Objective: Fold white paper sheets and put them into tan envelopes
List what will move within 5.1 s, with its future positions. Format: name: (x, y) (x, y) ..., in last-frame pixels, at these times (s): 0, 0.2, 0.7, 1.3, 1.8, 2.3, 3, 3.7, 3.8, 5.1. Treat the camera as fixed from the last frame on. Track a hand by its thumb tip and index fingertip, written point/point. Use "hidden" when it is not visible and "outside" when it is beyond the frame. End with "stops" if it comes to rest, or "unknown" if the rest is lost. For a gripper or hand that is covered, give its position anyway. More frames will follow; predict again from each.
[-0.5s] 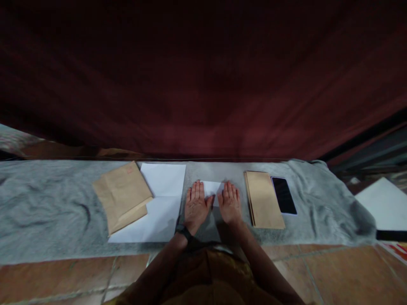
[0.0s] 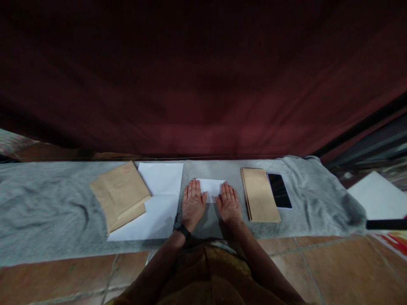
folded white paper sheet: (211, 191) (210, 191) (210, 190) (211, 191) (225, 179) (213, 196) stops
left hand: (204, 194)/(198, 182) (202, 195)/(197, 184) (199, 189)/(198, 186) (204, 189)/(199, 191) (206, 190)/(205, 185) (198, 196)/(198, 182) (210, 205)/(215, 191) (209, 198)/(204, 186) (213, 198)/(209, 186) (209, 201)/(205, 187)
right hand: (218, 198)/(222, 185) (218, 199)/(223, 185) (218, 199)/(223, 186) (217, 201)/(221, 187) (234, 187)/(224, 181) (235, 202)/(233, 193) (214, 202)/(213, 190) (221, 200)/(225, 187) (221, 200)/(225, 187) (223, 204)/(226, 190)

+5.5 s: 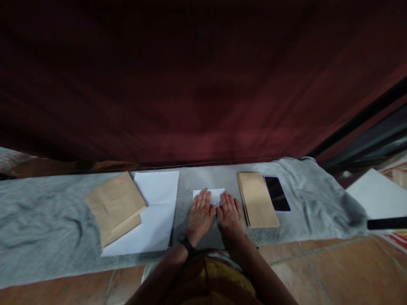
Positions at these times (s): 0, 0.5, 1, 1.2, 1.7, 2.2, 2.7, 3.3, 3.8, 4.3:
left hand: (212, 208)/(210, 194) (207, 209)/(205, 195) (211, 223)/(211, 208) (216, 232)/(216, 213) (215, 231)/(214, 212) (206, 227)/(199, 208) (209, 209)/(211, 194) (204, 205)/(201, 192) (199, 194)/(201, 189) (201, 189)/(203, 192)
right hand: (222, 210)/(222, 197) (214, 215)/(213, 202) (218, 216)/(219, 201) (219, 217)/(219, 201) (213, 226)/(213, 208) (220, 221)/(224, 204) (212, 206)/(212, 194) (218, 202)/(222, 190) (220, 202)/(221, 189) (230, 198)/(232, 184)

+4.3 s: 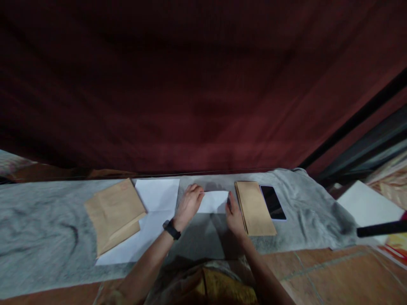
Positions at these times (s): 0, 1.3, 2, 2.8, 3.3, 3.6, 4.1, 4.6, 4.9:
folded white paper sheet: (212, 202) (208, 207) stops
left hand: (202, 195)/(203, 198) (200, 217)/(206, 210) (209, 213)/(202, 199) (208, 217)/(201, 201) (213, 221)/(216, 208) (213, 222)/(217, 211) (213, 222)/(217, 211) (206, 216)/(208, 203) (205, 213)/(201, 199)
right hand: (229, 205)/(231, 191) (213, 218)/(209, 203) (216, 212)/(219, 199) (212, 219)/(213, 205) (215, 220)/(215, 207) (219, 210)/(217, 200) (221, 199)/(216, 195) (209, 210)/(211, 199) (214, 209)/(220, 197)

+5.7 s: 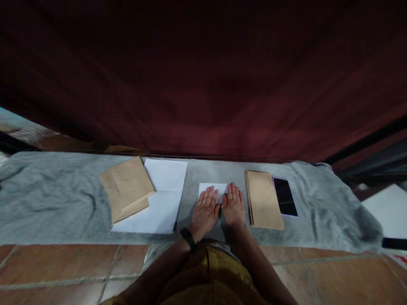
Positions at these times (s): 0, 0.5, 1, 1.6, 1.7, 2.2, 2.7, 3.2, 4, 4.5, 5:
left hand: (216, 205)/(217, 192) (212, 207)/(216, 192) (205, 206)/(203, 192) (220, 203)/(221, 190) (217, 201)/(218, 189) (213, 199)/(214, 186) (205, 198)/(202, 185) (207, 202)/(205, 188) (207, 214)/(204, 197) (215, 218)/(218, 203) (211, 201)/(212, 188)
right hand: (225, 197)/(229, 186) (215, 210)/(217, 195) (221, 211)/(227, 197) (226, 209)/(225, 195) (223, 204)/(223, 192) (219, 198)/(224, 186) (223, 199)/(229, 187) (221, 200)/(226, 187) (221, 213)/(227, 197) (224, 212)/(227, 197) (218, 198)/(222, 187)

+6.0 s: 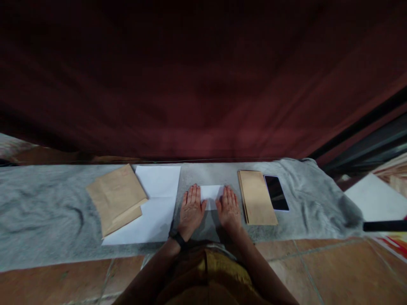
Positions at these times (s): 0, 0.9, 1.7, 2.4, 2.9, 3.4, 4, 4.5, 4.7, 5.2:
folded white paper sheet: (210, 197) (209, 198) (210, 199) (223, 189) (212, 199) stops
left hand: (203, 201)/(200, 187) (208, 214)/(208, 200) (202, 193)/(205, 190) (205, 193)/(204, 192) (198, 199)/(197, 185) (207, 204)/(211, 192) (208, 204)/(203, 190) (210, 204)/(204, 190) (221, 206)/(217, 193) (212, 195)/(214, 188)
right hand: (217, 203)/(224, 189) (217, 209)/(222, 195) (217, 209)/(222, 195) (228, 196)/(221, 193) (230, 208)/(230, 198) (215, 207)/(214, 194) (220, 202)/(225, 189) (219, 223)/(221, 206) stops

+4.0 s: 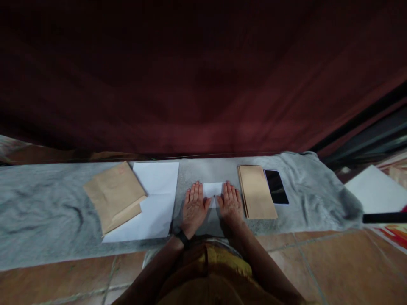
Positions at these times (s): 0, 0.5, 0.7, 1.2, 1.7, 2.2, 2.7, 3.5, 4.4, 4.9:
folded white paper sheet: (212, 195) (213, 195) (212, 195) (212, 194) (216, 196) (220, 224) (211, 201) stops
left hand: (208, 200)/(202, 186) (210, 200)/(204, 186) (221, 202)/(217, 188) (212, 191)/(214, 183) (208, 186)/(209, 188) (211, 204)/(208, 204) (199, 200)/(196, 191) (211, 210)/(215, 196) (205, 205)/(201, 190) (210, 213)/(215, 199)
right hand: (220, 198)/(225, 185) (220, 218)/(221, 201) (222, 219)/(223, 202) (221, 218)/(223, 201) (237, 213)/(236, 197) (224, 215)/(218, 214) (224, 200)/(225, 200) (213, 207)/(209, 196) (219, 205)/(226, 190) (211, 205)/(212, 192)

